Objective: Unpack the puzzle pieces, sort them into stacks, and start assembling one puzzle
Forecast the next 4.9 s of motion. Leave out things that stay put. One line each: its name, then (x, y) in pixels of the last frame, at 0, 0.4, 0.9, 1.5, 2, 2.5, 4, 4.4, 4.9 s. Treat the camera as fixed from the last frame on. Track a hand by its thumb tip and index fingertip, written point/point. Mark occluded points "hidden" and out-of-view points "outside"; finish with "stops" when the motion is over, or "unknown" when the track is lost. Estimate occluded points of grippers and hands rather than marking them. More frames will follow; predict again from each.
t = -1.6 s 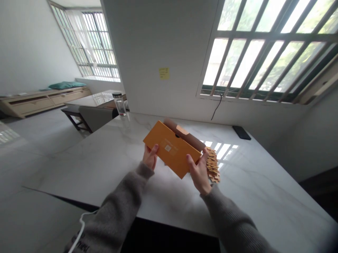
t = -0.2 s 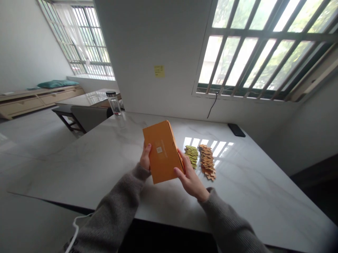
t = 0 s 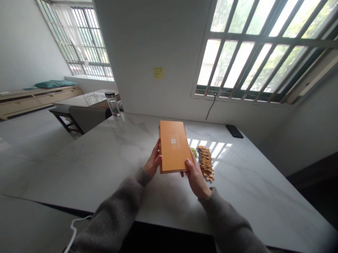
orange puzzle box: (174, 146) (178, 144) (161, 146) (170, 145) (222, 150) (226, 151) (256, 150) stops
left hand: (162, 155)/(162, 141) (163, 154)/(164, 144) (157, 153)/(167, 145) (162, 151)/(172, 147) (168, 156)/(171, 144) (169, 157)/(172, 151) (175, 163)/(178, 161) (174, 164)/(176, 162) (167, 149)/(168, 143)
right hand: (187, 159)/(188, 147) (190, 158)/(192, 149) (167, 179)/(167, 160) (176, 170)/(181, 153) (219, 163)/(225, 157) (224, 163)/(231, 160) (255, 161)/(259, 157) (256, 159)/(261, 155) (209, 159)/(206, 155)

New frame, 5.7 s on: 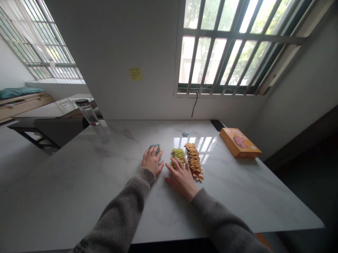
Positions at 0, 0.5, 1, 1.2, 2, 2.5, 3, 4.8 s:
stack of teal-backed puzzle pieces: (156, 153) (156, 152) (156, 151) (156, 151) (155, 152) (154, 161) (155, 164) (160, 175)
teal-backed puzzle piece: (185, 134) (185, 134) (185, 135) (185, 136) (194, 144) (155, 147) hidden hidden
left hand: (163, 161)/(163, 152) (164, 162)/(165, 152) (163, 162)/(165, 153) (163, 162)/(165, 152) (164, 164)/(165, 155) (151, 176)/(153, 150) (153, 173)/(156, 152) (158, 169)/(162, 164)
right hand: (167, 178)/(166, 165) (178, 163)/(176, 157) (187, 135)/(186, 133) (186, 136)/(184, 134) (196, 145)/(192, 145) (158, 148)/(156, 144) (154, 155)/(153, 152) (159, 186)/(155, 161)

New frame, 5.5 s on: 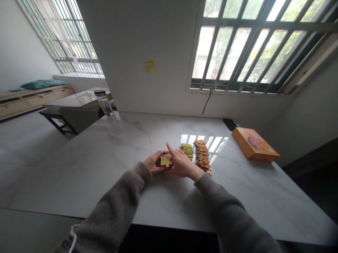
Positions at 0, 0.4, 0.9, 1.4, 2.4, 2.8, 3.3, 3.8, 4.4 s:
yellow and peach puzzle piece: (166, 160) (166, 157) (166, 160) (169, 159) (173, 164) (149, 146) (149, 154) hidden hidden
left hand: (169, 169)/(169, 152) (169, 166)/(169, 153) (166, 170)/(167, 150) (168, 164)/(169, 154) (171, 170)/(171, 166) (149, 150)/(146, 144) (153, 154)/(153, 151) (163, 154)/(163, 155) (169, 165)/(164, 153)
right hand: (166, 172)/(167, 144) (178, 166)/(175, 159) (172, 166)/(167, 154) (172, 166)/(169, 158) (174, 157)/(176, 155) (177, 160)/(175, 156) (173, 164)/(173, 157) (167, 168)/(168, 162) (176, 154)/(179, 158)

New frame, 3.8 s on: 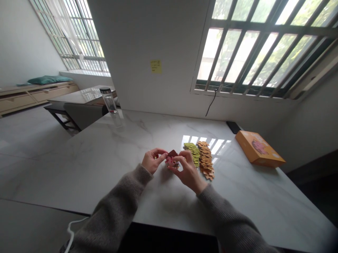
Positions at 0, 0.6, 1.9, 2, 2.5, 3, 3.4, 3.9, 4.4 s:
pink and brown puzzle piece: (172, 157) (174, 155) (152, 154) (152, 154) (151, 154) (150, 154) (149, 154) (149, 154) hidden
red and blue puzzle piece: hidden hidden (173, 158) (174, 159) (172, 161) (172, 157) (174, 159) (174, 161) (157, 149)
left hand: (167, 154)/(167, 154) (173, 164)/(168, 152) (149, 158)/(151, 153) (149, 158)/(152, 153) (162, 153)/(163, 150) (170, 159)/(165, 159) (170, 167)/(171, 152) (171, 169)/(169, 159) (159, 154)/(158, 150)
right hand: (171, 168)/(172, 161) (181, 154)/(183, 158) (177, 164)/(174, 159) (177, 164)/(175, 158) (174, 168)/(173, 158) (180, 158)/(177, 155) (180, 157)/(178, 156) (181, 157)/(181, 153) (184, 156)/(183, 148)

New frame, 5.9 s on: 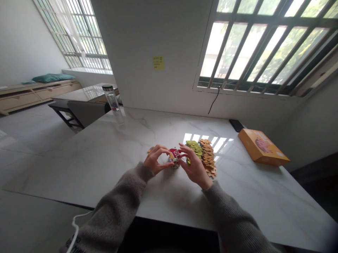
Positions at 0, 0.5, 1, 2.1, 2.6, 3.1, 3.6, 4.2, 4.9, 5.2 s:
red puzzle piece with white markings: (175, 155) (179, 157) (178, 156) (154, 151) (152, 151) (152, 151) (152, 151) hidden hidden hidden
mint green puzzle piece with red tip: hidden hidden hidden (175, 156) (176, 157) (175, 158) (177, 165) (155, 149) stops
left hand: (173, 162)/(169, 154) (174, 165)/(177, 155) (175, 166)/(174, 158) (152, 155)/(153, 150) (172, 163)/(175, 153) (178, 165)/(175, 155) (178, 169)/(179, 160) (155, 152)/(154, 147) (154, 155)/(152, 151) (153, 154)/(151, 152)
right hand: (180, 160)/(180, 149) (184, 155)/(186, 145) (184, 154)/(185, 152) (179, 161)/(177, 156) (178, 162)/(178, 155) (181, 156)/(180, 153) (180, 158)/(181, 154) (187, 156)/(184, 154) (185, 157)/(182, 156) (178, 163)/(177, 157)

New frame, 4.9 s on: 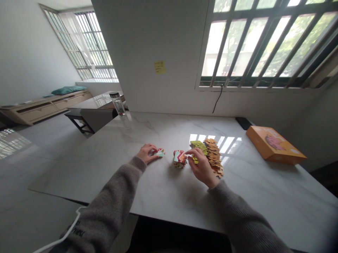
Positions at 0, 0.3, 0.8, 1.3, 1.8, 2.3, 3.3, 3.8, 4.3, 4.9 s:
mint, red and orange puzzle piece: (180, 156) (180, 156) (179, 158) (179, 157) (178, 160) (159, 150) stops
multicolored striped puzzle piece: hidden hidden hidden hidden (178, 153) (179, 155) (178, 156) (180, 151) (181, 159) (223, 154)
left hand: (159, 155)/(157, 152) (158, 155)/(156, 153) (174, 165)/(174, 155) (178, 166)/(174, 160) (176, 168)/(175, 164) (158, 154)/(157, 151) (174, 153)/(175, 152) (180, 162)/(176, 146) (179, 168)/(178, 157) (174, 161)/(178, 157)
right hand: (189, 156)/(186, 156) (183, 162)/(181, 157) (181, 164)/(180, 153) (184, 155)/(184, 149) (182, 159)/(183, 146) (184, 161)/(180, 155) (182, 159)/(182, 149) (184, 156)/(186, 156) (186, 168)/(184, 161) (226, 160)/(227, 152)

